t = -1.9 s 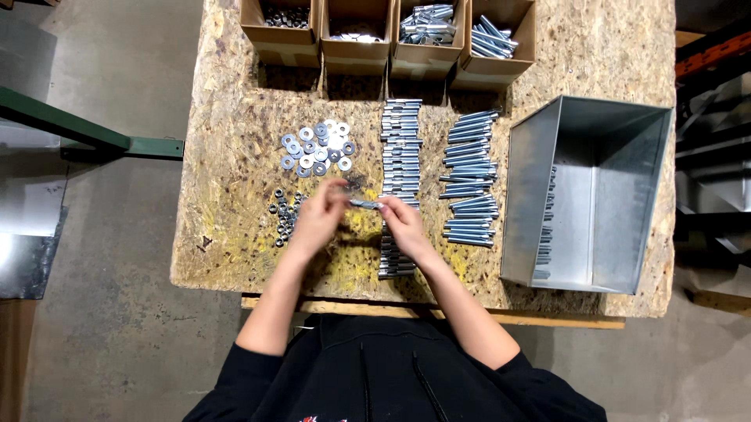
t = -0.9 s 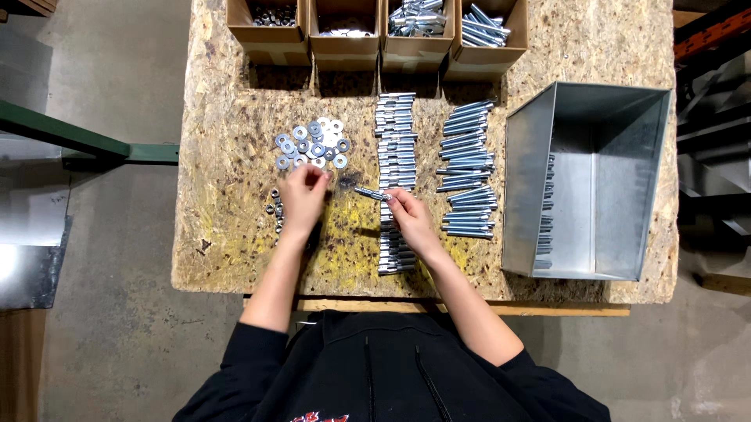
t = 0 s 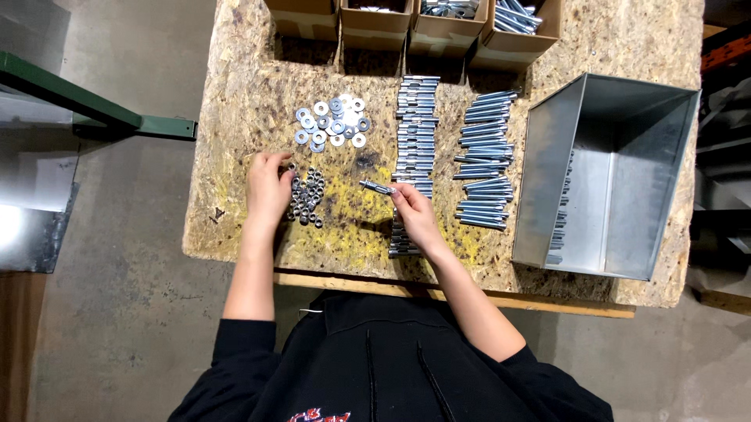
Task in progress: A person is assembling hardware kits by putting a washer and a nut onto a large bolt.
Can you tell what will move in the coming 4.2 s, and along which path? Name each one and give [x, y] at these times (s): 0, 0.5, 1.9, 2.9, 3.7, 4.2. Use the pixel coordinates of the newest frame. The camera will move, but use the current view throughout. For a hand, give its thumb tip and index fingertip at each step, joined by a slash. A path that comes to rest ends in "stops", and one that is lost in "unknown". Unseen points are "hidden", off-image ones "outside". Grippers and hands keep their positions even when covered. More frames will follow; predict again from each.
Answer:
small hex nut: hidden [302, 168] [338, 179] [361, 187] stops
left hand: [291, 172]/[286, 159] [308, 170]/[302, 168] [338, 175]/[339, 172] [364, 189]/[367, 178] [368, 194]/[370, 186] [363, 191]/[365, 185]

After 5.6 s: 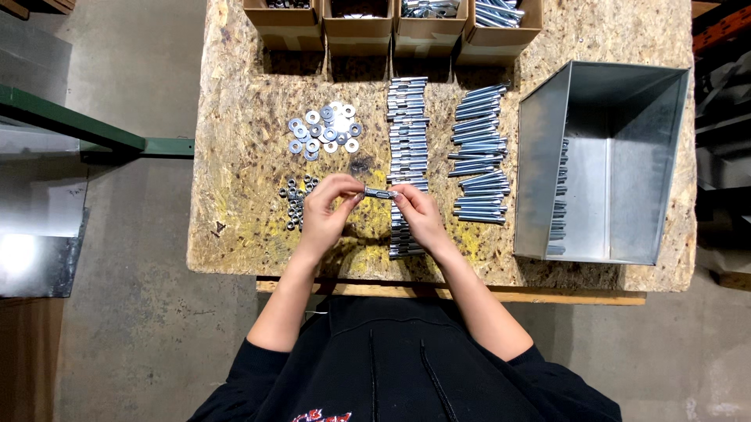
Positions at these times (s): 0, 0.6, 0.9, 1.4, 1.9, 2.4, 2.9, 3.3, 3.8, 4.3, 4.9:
steel bolt with sleeve: [379, 193] [385, 198] [408, 200] [516, 201] [580, 116] [565, 115] [568, 112] [593, 110] stops
flat steel washer: [365, 192] [371, 198] [422, 177] [501, 143] [573, 113] hidden hidden hidden hidden hidden hidden
small hex nut: [360, 192] [367, 198] [418, 176] [497, 142] [569, 112] hidden hidden hidden hidden hidden hidden
steel anchor sleeve: hidden hidden hidden hidden [420, 256] [420, 256] [420, 256] [420, 256] [420, 256] [409, 256] [390, 233]
left hand: [357, 191]/[362, 185] [368, 191]/[369, 196] [392, 196]/[392, 206] [503, 192]/[494, 205] [531, 172]/[531, 179] [506, 173]/[514, 185] [492, 181]/[499, 195] [450, 186]/[447, 192] [391, 220]/[391, 215] [395, 263]/[391, 255] [381, 243]/[376, 237]
right hand: [395, 195]/[383, 193] [401, 198]/[392, 195] [427, 200]/[417, 197] [536, 204]/[530, 197] [600, 120]/[599, 118] [590, 118]/[586, 121] [598, 116]/[591, 120] [615, 109]/[629, 120] [471, 239]/[468, 224] [469, 230]/[476, 220] [470, 224]/[477, 224]

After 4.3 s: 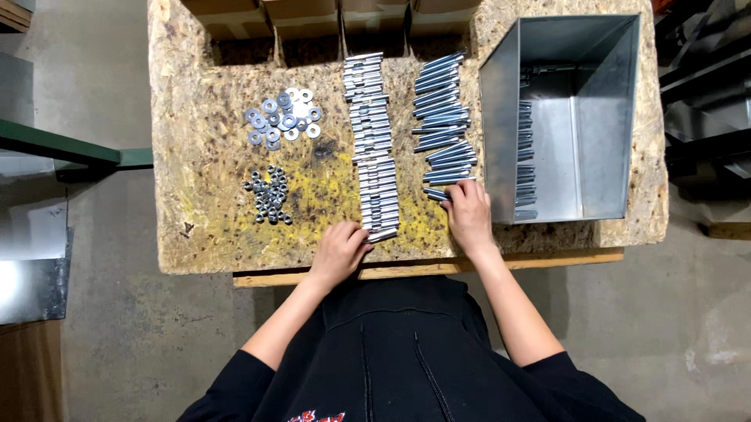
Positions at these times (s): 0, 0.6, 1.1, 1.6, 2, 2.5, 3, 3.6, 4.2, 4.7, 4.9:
steel anchor sleeve: [381, 236] [358, 213] [347, 196] [347, 201] [356, 185] [362, 176] [348, 156] [337, 162] stops
long steel bolt: [445, 197] [445, 194] [389, 196] [375, 197] [359, 186] [361, 176] [348, 157] [338, 163] [340, 168] stops
flat steel washer: hidden hidden hidden hidden hidden hidden [309, 135] [316, 151] [329, 165] stops
small hex nut: hidden hidden hidden hidden hidden hidden hidden hidden [275, 169] [310, 161] [318, 164]
left hand: [370, 245]/[366, 237] [353, 226]/[347, 220] [340, 205]/[333, 197] [343, 204]/[338, 197] [303, 167]/[303, 158] [295, 131]/[282, 115] [310, 139]/[310, 138] [307, 161]/[310, 154] [279, 174]/[275, 170] [319, 167]/[312, 152] [327, 172]/[320, 160]
right hand: [443, 204]/[448, 193] [441, 197]/[449, 197] [385, 199]/[382, 186] [369, 199]/[362, 190] [364, 195]/[358, 185] [364, 184]/[360, 173] [357, 167]/[351, 156] [342, 172]/[338, 163] [346, 172]/[344, 169] stops

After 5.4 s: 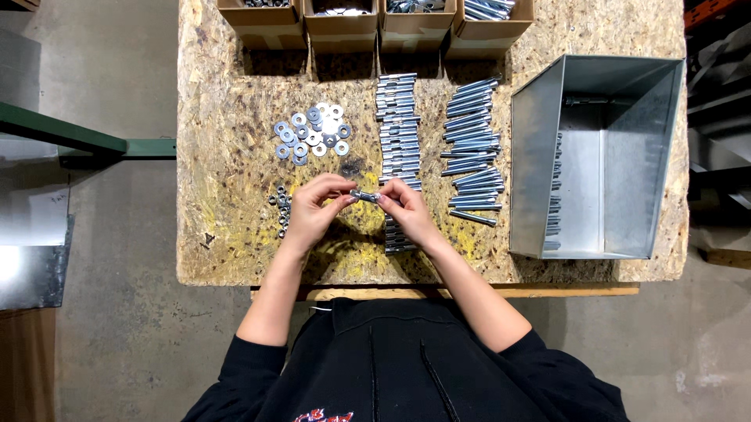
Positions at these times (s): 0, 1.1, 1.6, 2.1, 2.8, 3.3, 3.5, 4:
steel anchor sleeve: [367, 197] [371, 199] [369, 198] [370, 200] [382, 196] [398, 199] [418, 200] [500, 210]
long steel bolt: [370, 197] [374, 200] [372, 200] [372, 200] [384, 197] [400, 200] [421, 202] [502, 210]
flat steel washer: [354, 193] [359, 195] [358, 196] [359, 197] [372, 195] [388, 196] [408, 199] hidden
small hex nut: [351, 192] [355, 194] [354, 195] [356, 196] [368, 195] [382, 195] [405, 198] hidden
left hand: [358, 198]/[358, 184] [352, 196]/[353, 192] [358, 201]/[360, 192] [354, 193]/[355, 192] [368, 195]/[371, 190] [384, 193]/[380, 194] [405, 197]/[395, 212] [496, 200]/[478, 226]
right hand: [377, 198]/[374, 199] [379, 200]/[378, 200] [378, 199]/[377, 200] [377, 199]/[374, 201] [390, 196]/[387, 195] [409, 196]/[405, 195] [427, 201]/[425, 199] [506, 207]/[504, 209]

